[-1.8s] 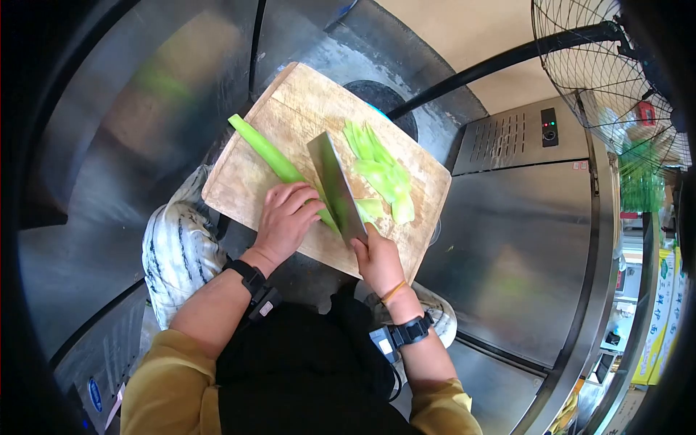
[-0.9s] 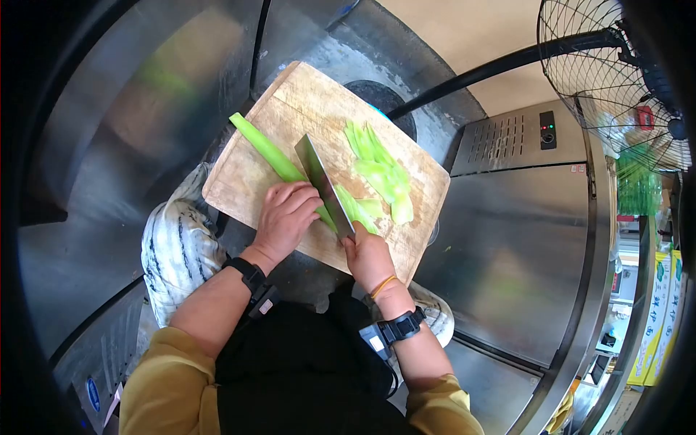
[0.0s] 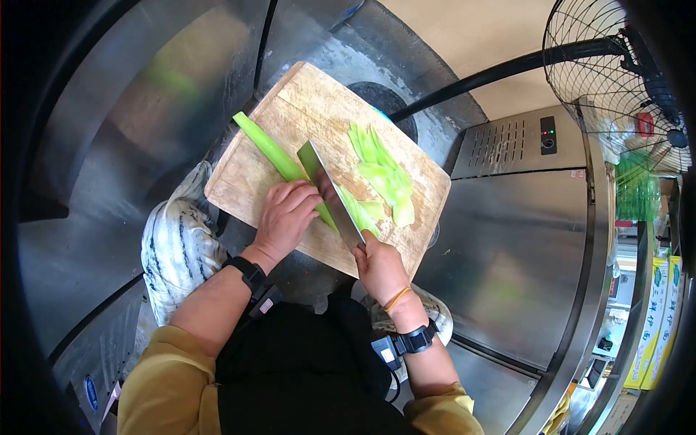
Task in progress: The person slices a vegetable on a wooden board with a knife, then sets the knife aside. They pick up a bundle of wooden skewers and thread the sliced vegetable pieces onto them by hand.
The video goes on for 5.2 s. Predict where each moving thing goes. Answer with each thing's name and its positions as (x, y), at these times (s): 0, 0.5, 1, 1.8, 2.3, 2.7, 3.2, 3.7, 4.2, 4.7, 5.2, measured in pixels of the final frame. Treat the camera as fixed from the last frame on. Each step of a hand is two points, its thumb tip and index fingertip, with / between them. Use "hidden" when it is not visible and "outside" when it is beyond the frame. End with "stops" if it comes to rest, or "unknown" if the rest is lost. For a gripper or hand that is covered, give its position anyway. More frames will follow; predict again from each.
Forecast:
steel cleaver: (332, 196) (338, 182) (332, 198) (330, 192) (324, 188) (331, 182) (329, 190) (321, 179) (326, 188) (321, 179) (331, 191)
left hand: (313, 215)/(317, 201) (312, 213)/(315, 199) (312, 212)/(315, 198) (311, 210)/(314, 197) (310, 210)/(313, 197) (309, 207)/(310, 194) stops
right hand: (355, 249)/(360, 241) (354, 236)/(360, 227) (356, 251)/(361, 241) (354, 247)/(359, 240) (347, 240)/(353, 236) (347, 235)/(351, 227) (350, 244)/(357, 241) (341, 232)/(345, 221) (349, 244)/(354, 238) (340, 227)/(344, 220) (350, 246)/(355, 237)

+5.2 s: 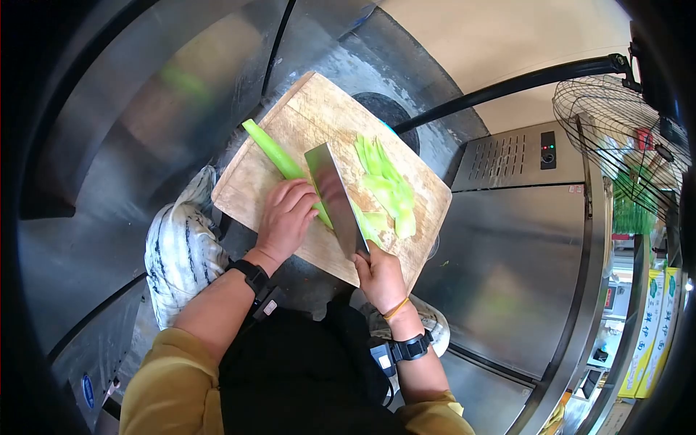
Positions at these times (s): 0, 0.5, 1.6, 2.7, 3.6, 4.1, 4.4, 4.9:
steel cleaver: (337, 202) (328, 198) (347, 192) (333, 195) (319, 180) (329, 194) (325, 191) (330, 184)
left hand: (313, 213)/(315, 202) (314, 212)/(315, 201) (306, 199)/(309, 190) stops
right hand: (354, 257)/(359, 248) (347, 251)/(352, 240) (359, 246)/(367, 238) (354, 249)/(358, 241) (339, 233)/(343, 223) (349, 248)/(354, 237) (347, 244)/(351, 236) (346, 240)/(350, 230)

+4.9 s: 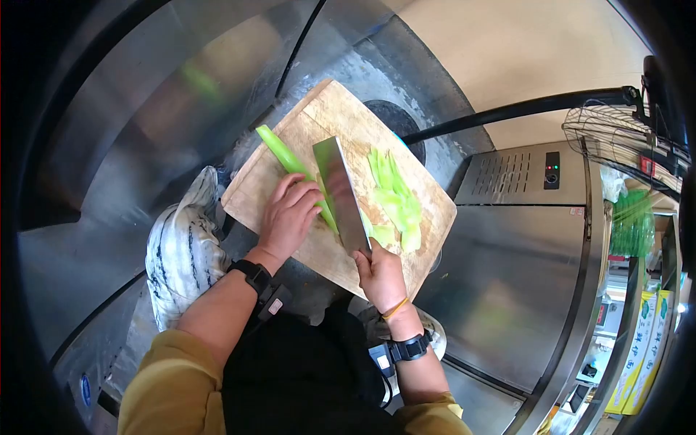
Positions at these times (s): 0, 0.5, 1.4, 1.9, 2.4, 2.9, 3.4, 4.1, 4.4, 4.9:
steel cleaver: (343, 196) (335, 200) (338, 203) (327, 185) (335, 195) (326, 188) (391, 188) (389, 232) (376, 242) (371, 238)
peeled green celtuce stalk: (299, 173) (300, 173) (299, 173) (298, 171) (297, 171) (296, 170) (294, 169) (297, 172) (316, 203) (331, 223)
pile of green celtuce slices: (397, 200) (397, 200) (397, 200) (397, 200) (397, 200) (397, 200) (382, 211) (393, 206) stops
left hand: (316, 209)/(318, 199) (317, 208)/(319, 198) (316, 208)/(318, 196) (316, 209)/(317, 198) (316, 208)/(317, 195) (317, 208)/(317, 195) (317, 209)/(319, 193) (304, 202)/(322, 181) (322, 230)/(337, 212) (336, 249)/(346, 239)
right hand: (355, 254)/(360, 243) (356, 257)/(360, 248) (357, 259)/(362, 252) (344, 237)/(349, 229) (355, 253)/(360, 246) (342, 241)/(348, 234) (391, 241)/(396, 232) (402, 280)/(405, 269) (382, 288)/(390, 274) (381, 284)/(386, 278)

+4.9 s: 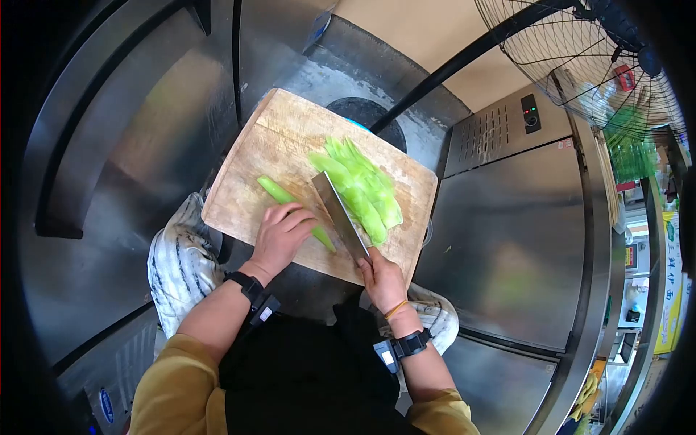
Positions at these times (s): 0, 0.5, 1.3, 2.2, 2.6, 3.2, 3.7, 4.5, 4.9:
steel cleaver: (340, 219) (331, 224) (325, 220) (322, 216) (317, 202) (315, 207) (319, 189) (309, 202) (315, 189)
peeled green celtuce stalk: (297, 212) (296, 211) (294, 209) (292, 208) (291, 205) (290, 205) stops
left hand: (308, 236)/(313, 223) (309, 236)/(312, 225) (307, 235)/(312, 224) (307, 233)/(308, 223) (306, 232)/(307, 222) (305, 230)/(304, 219) (302, 225)/(301, 214) (301, 223)/(301, 214) (297, 220)/(296, 210)
right hand: (361, 261)/(366, 254) (358, 274)/(362, 262) (349, 265)/(353, 251) (348, 263)/(353, 251) (338, 246)/(343, 235) (343, 252)/(347, 238) (336, 236)/(343, 228) (333, 246)/(337, 234) (337, 238)/(342, 226)

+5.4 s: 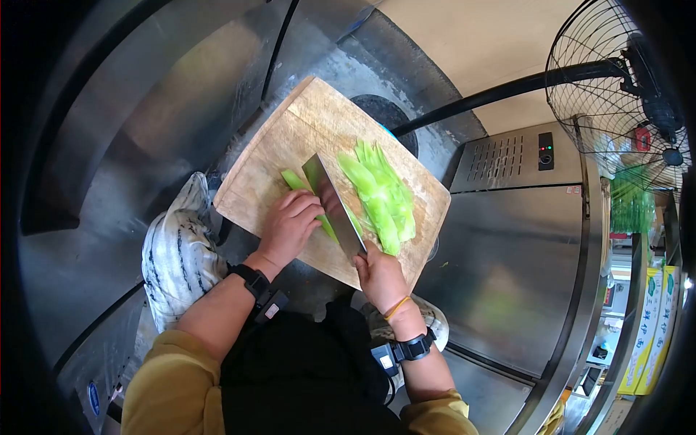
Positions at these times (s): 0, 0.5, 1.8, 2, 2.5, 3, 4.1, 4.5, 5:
steel cleaver: (335, 208) (337, 199) (329, 202) (322, 191) (329, 202) (328, 188) (325, 187) (316, 187) (321, 189)
left hand: (317, 223)/(320, 212) (316, 222)/(318, 212) (312, 216)/(314, 207) (312, 214)/(314, 207) (312, 214)/(312, 205) (310, 211)/(311, 202) (306, 206)/(305, 198) stops
right hand: (355, 259)/(362, 247) (355, 252)/(362, 241) (352, 254)/(358, 242) (341, 238)/(348, 231) (351, 254)/(357, 241) (344, 235)/(351, 222) (345, 239)/(352, 230) (334, 236)/(342, 227) (342, 242)/(350, 229)

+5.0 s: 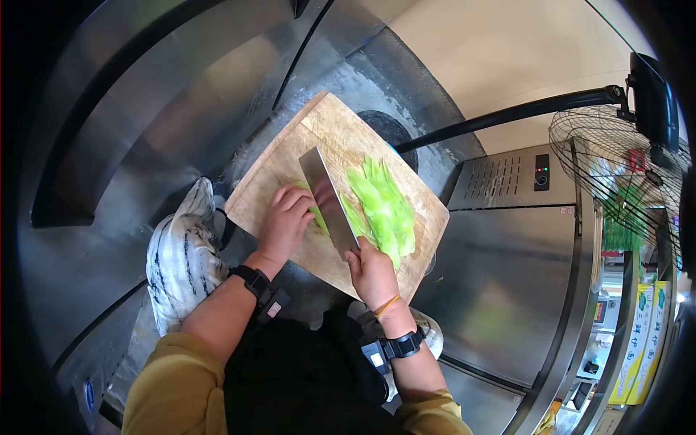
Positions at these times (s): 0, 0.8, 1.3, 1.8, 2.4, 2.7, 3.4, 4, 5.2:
left hand: (312, 215)/(312, 206) (308, 212)/(307, 203) (306, 208)/(305, 199) (305, 208)/(304, 199) (306, 209)/(303, 201) (305, 209)/(302, 200) (304, 208)/(301, 201) (305, 206)/(304, 198) (302, 202)/(303, 199)

